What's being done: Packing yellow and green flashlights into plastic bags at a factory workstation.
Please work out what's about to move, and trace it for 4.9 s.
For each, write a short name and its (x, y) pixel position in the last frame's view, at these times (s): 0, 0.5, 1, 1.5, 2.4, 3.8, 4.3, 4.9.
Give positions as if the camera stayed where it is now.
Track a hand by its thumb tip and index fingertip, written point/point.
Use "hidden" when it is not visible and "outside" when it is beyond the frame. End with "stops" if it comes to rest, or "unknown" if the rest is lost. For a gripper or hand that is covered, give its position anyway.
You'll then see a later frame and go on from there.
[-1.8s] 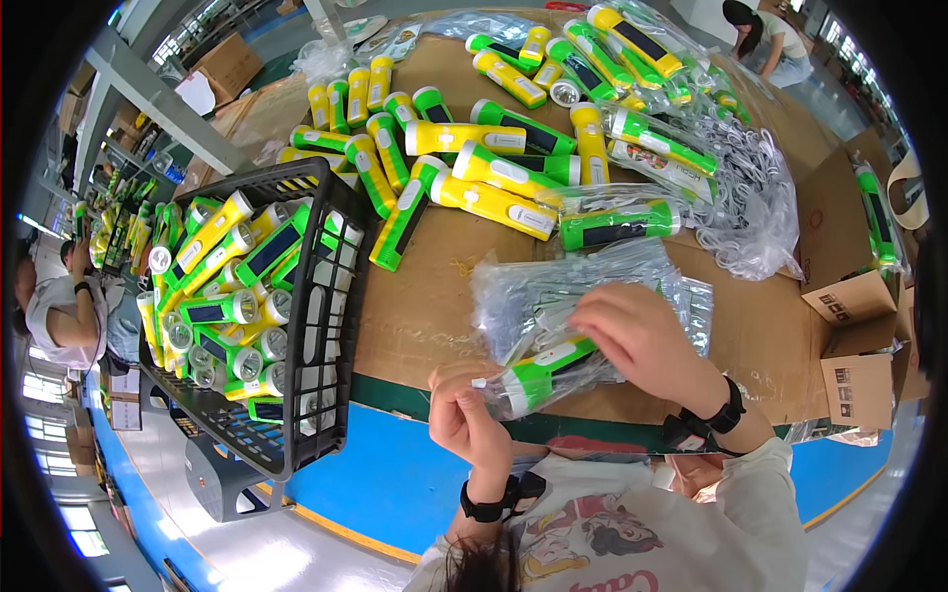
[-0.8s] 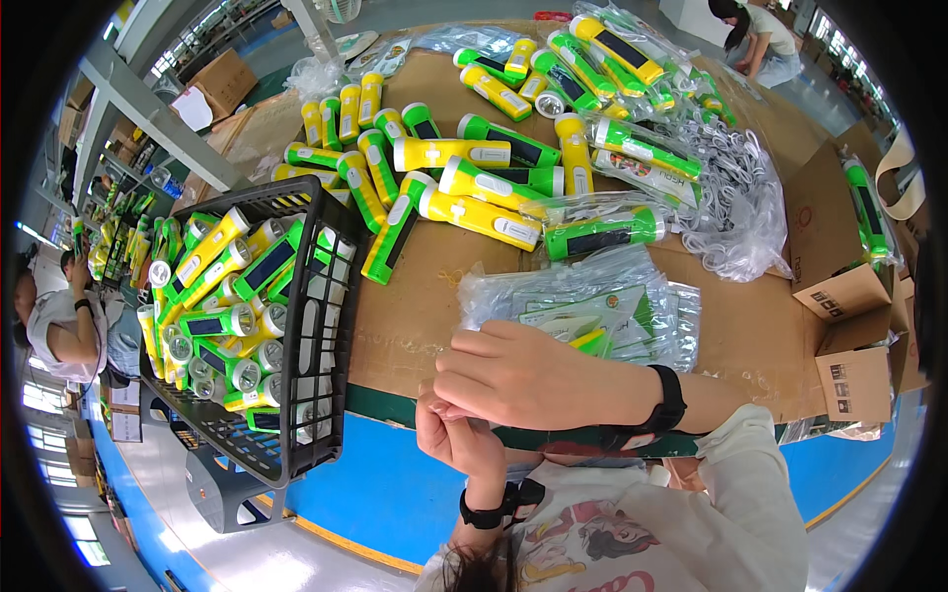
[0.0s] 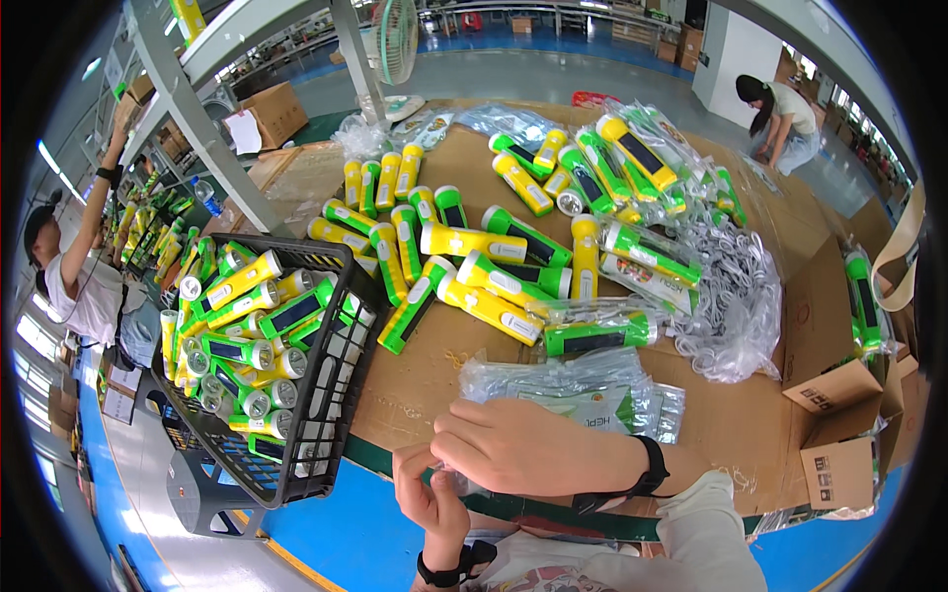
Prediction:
bagged green and yellow flashlight: (511, 451) (514, 464) (496, 467) (445, 402) (759, 225) (771, 261) stops
clear printed plastic bag: hidden hidden hidden (557, 421) (557, 421) (569, 416) (571, 414) (538, 466)
left hand: (436, 460)/(441, 456) (466, 465)/(455, 462) (425, 473)/(422, 473) (305, 459)/(316, 455) (531, 459)/(540, 419) (553, 465)/(550, 423) (558, 478)/(559, 445) (541, 494)/(534, 484)
right hand: (468, 465)/(459, 450) (489, 450)/(499, 437) (487, 464)/(489, 455) (546, 341)/(551, 333) (786, 254)/(777, 259) (613, 452)/(607, 437) (614, 447)/(605, 433) (569, 489)/(569, 479)

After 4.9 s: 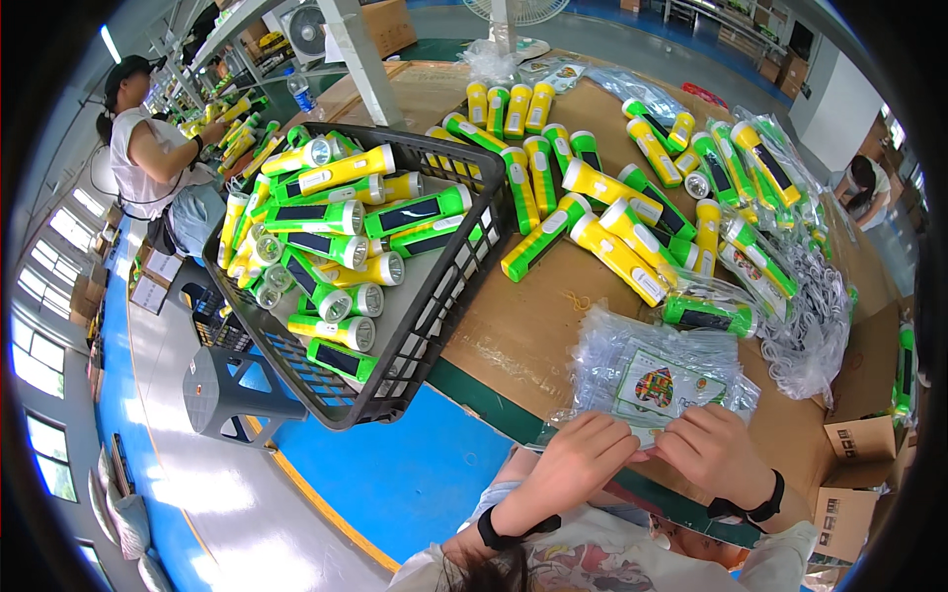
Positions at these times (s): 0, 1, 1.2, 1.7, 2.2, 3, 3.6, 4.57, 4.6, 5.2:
clear printed plastic bag: (640, 429) (603, 440) (613, 458) (564, 476) (573, 460) (602, 454) (607, 450) (621, 416) (623, 412) (615, 419)
yellow and green flashlight: (640, 241) (640, 241) (640, 241) (640, 241) (632, 227) (709, 362) (613, 477) (626, 415) (629, 411) (619, 421)
left hand: (633, 458)/(633, 446) (589, 441)/(586, 431) (598, 460)/(601, 443) (479, 456)/(489, 460) (520, 490)/(523, 483) (588, 482)/(604, 466) (578, 489)/(590, 476) (581, 459)/(579, 432) (581, 457)/(582, 430) (562, 454)/(557, 414)
right hand: (661, 458)/(667, 447) (623, 449)/(626, 438) (626, 440)/(633, 423) (632, 437)/(605, 392) (640, 251)/(655, 235) (689, 393)/(700, 291) (620, 479)/(613, 441) (762, 341)/(771, 340) (784, 334)/(791, 335) (786, 327)/(796, 318)

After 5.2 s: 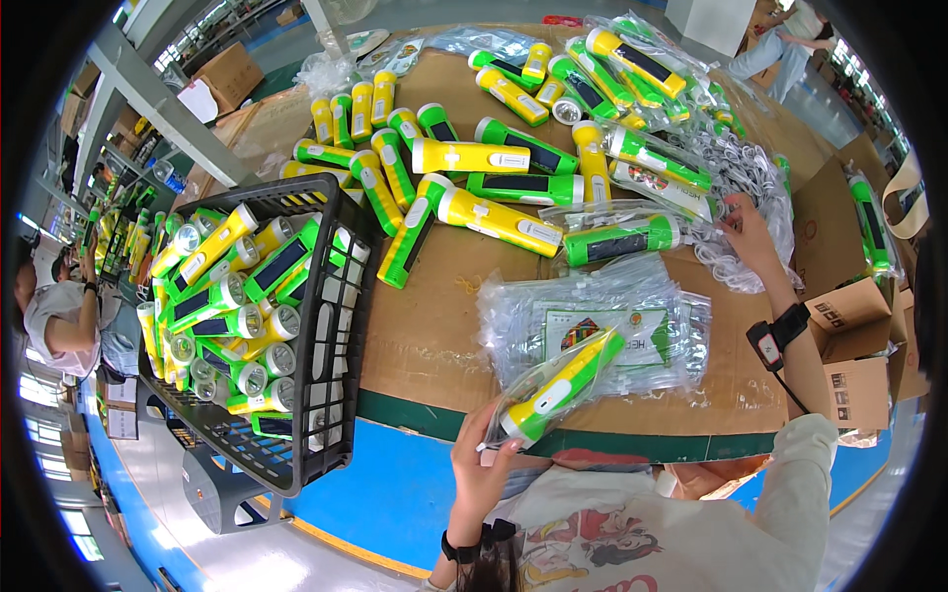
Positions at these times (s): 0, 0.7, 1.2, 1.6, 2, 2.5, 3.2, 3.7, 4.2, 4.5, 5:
clear printed plastic bag: (560, 385) (558, 384) (546, 383) (536, 415) (484, 436) (596, 378) hidden hidden hidden hidden hidden
yellow and green flashlight: (563, 386) (562, 384) (550, 384) (536, 416) (489, 441) (607, 379) hidden hidden hidden hidden hidden
coiled white cable: (723, 215) (758, 194) (507, 362) hidden hidden hidden hidden hidden hidden hidden hidden
bagged green and yellow flashlight: (659, 160) (659, 160) (659, 160) (659, 160) (659, 160) (659, 160) (659, 160) (662, 157) (645, 160) (706, 142) (777, 148)
left hand: (518, 439)/(496, 403) (484, 420)/(493, 398) (473, 382)/(481, 383) (453, 426)/(472, 432) (346, 445)/(380, 456) (433, 383)/(436, 362) (513, 388)/(496, 360) (517, 386)/(508, 360) (508, 386)/(498, 363) stops
right hand: (719, 222)/(727, 208) (753, 211)/(755, 212) (530, 390)/(531, 373) (488, 443)/(487, 427) (573, 445)/(559, 440) (663, 356)/(651, 360) (788, 169)/(790, 169) (690, 227)/(671, 174) (652, 196)/(648, 137) (720, 169)/(719, 136) (705, 193)/(714, 144)

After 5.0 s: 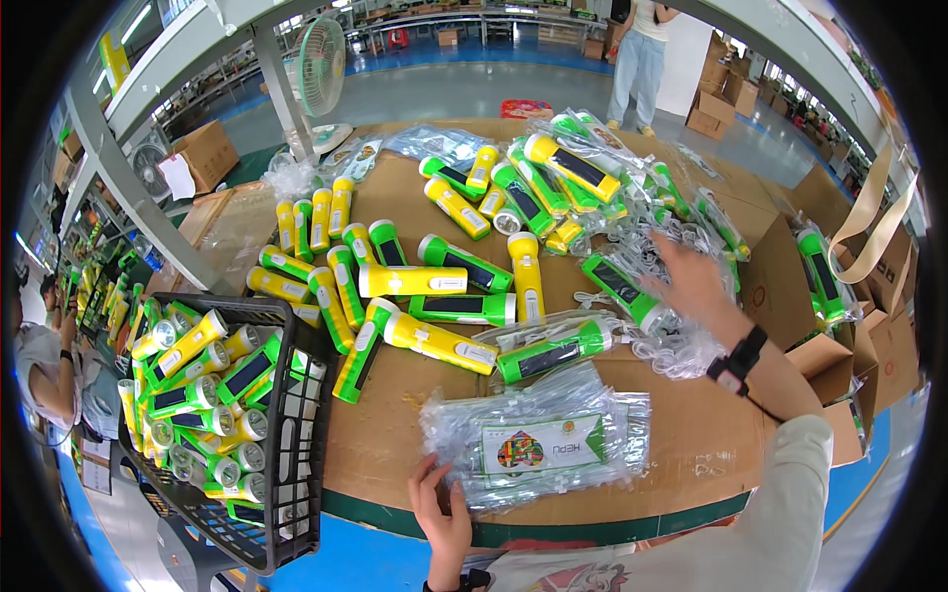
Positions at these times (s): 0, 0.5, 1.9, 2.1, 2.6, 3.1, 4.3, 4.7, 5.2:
flashlight in printed bag: (622, 290) (686, 233) hidden hidden hidden hidden hidden hidden hidden
bagged green solar flashlight: (552, 352) (552, 352) (612, 317) (697, 229) (716, 215) (722, 221) stops
yellow and green flashlight: hidden hidden hidden hidden hidden (157, 338) (147, 354) (256, 383) (262, 410)
left hand: (457, 487)/(447, 469) (456, 487)/(449, 469) (426, 509)/(420, 493) (397, 541)/(392, 526) (195, 490)/(195, 476) (163, 387)/(148, 356) (172, 359)/(144, 337) (277, 395)/(259, 363) (275, 418)/(264, 391)
right hand: (648, 283)/(656, 232) (722, 226)/(706, 232) (654, 331)/(652, 292) (718, 265)/(731, 240) (723, 241)/(742, 225) (692, 455)/(696, 429) (610, 475)/(597, 463) (568, 490)/(550, 482) (575, 496)/(558, 493)

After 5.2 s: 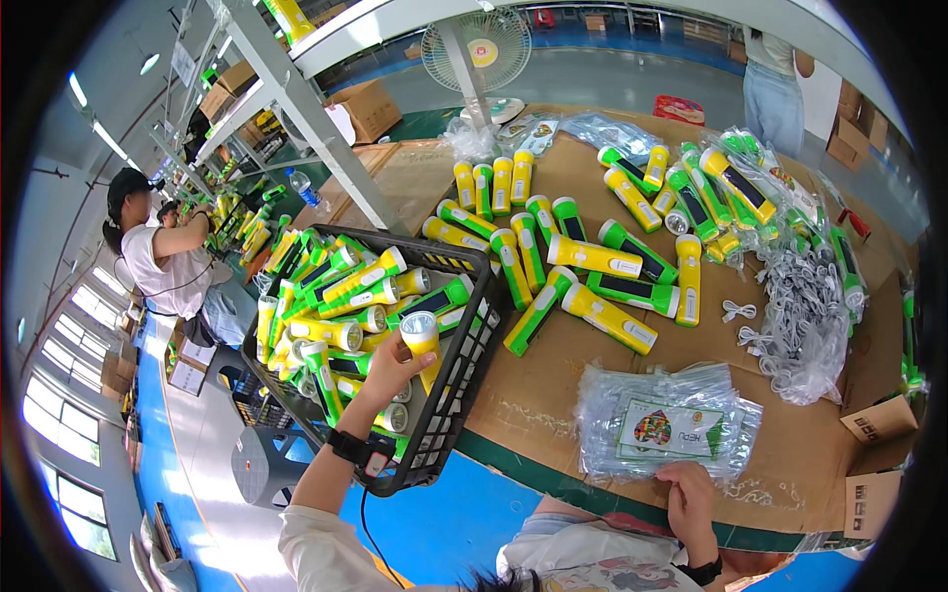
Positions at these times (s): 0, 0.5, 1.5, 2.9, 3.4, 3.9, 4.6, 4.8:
yellow and green flashlight: (422, 346) (418, 346) hidden (440, 386) stops
yellow and green flashlight: (467, 221) (467, 221) (467, 221) (463, 210) (517, 224) (526, 231) stops
yellow and green flashlight: (455, 237) (455, 237) (455, 237) (477, 239) (530, 260) stops
yellow and green flashlight: (470, 261) (470, 261) (470, 261) (467, 253) (520, 278) stops
yellow and green flashlight: (633, 200) (633, 200) (633, 200) (633, 200) (633, 200) (633, 200) (619, 204) (606, 207)
yellow and green flashlight: (625, 169) (625, 169) (625, 169) (625, 169) (625, 169) (630, 166) (602, 168) (602, 168)
yellow and green flashlight: (655, 167) (655, 167) (655, 167) (655, 167) (655, 167) (645, 173) (630, 183) (613, 195)
yellow and green flashlight: (569, 219) (569, 219) (569, 219) (569, 219) (569, 219) (569, 219) (569, 219) (596, 232)
left hand: (433, 356)/(425, 330) (429, 351)/(422, 329) (473, 488)/(481, 452) (567, 446)/(543, 412) (565, 442)/(542, 408) (562, 448)/(539, 415) stops
right hand: (677, 485)/(666, 478) (682, 494)/(673, 486) (719, 416)/(718, 383) (446, 255)/(453, 237) (501, 272)/(501, 252) (627, 163)/(624, 161) (637, 217)/(632, 186) (620, 235)/(614, 198)

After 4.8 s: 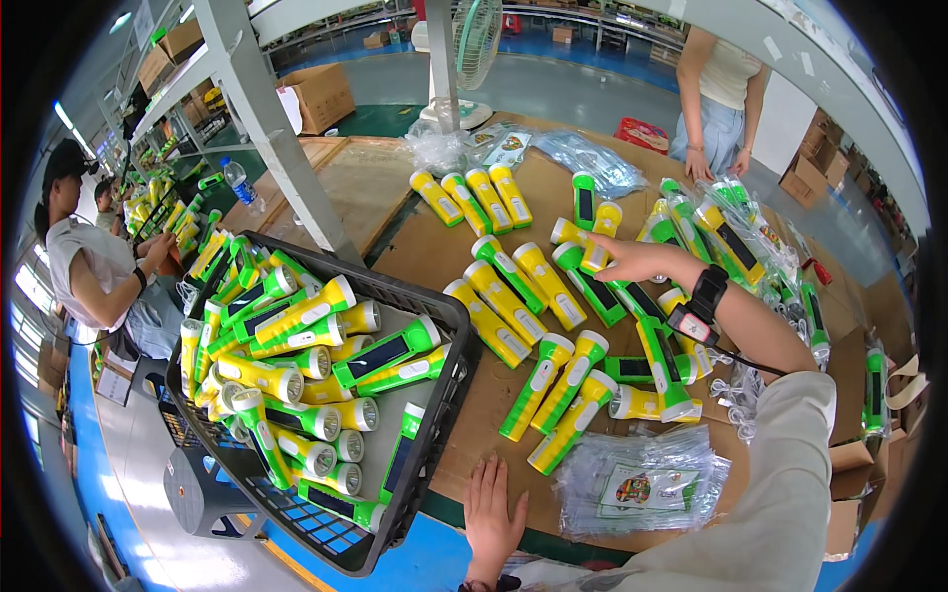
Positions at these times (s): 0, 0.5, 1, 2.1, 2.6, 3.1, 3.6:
yellow and green flashlight: (436, 198) (436, 198) (436, 198) (436, 198) (427, 244) (456, 281) (456, 281)
yellow and green flashlight: (467, 204) (467, 204) (467, 204) (475, 206) (504, 233) (514, 240) (514, 240)
yellow and green flashlight: (489, 200) (489, 200) (489, 200) (489, 189) (509, 216) (511, 201) (505, 211)
right hand: (598, 276)/(591, 233) (635, 262)/(636, 246) (630, 301)/(631, 273) (448, 211)/(460, 169) (471, 263)/(451, 229) (511, 191)/(519, 163) (521, 227)/(515, 183)

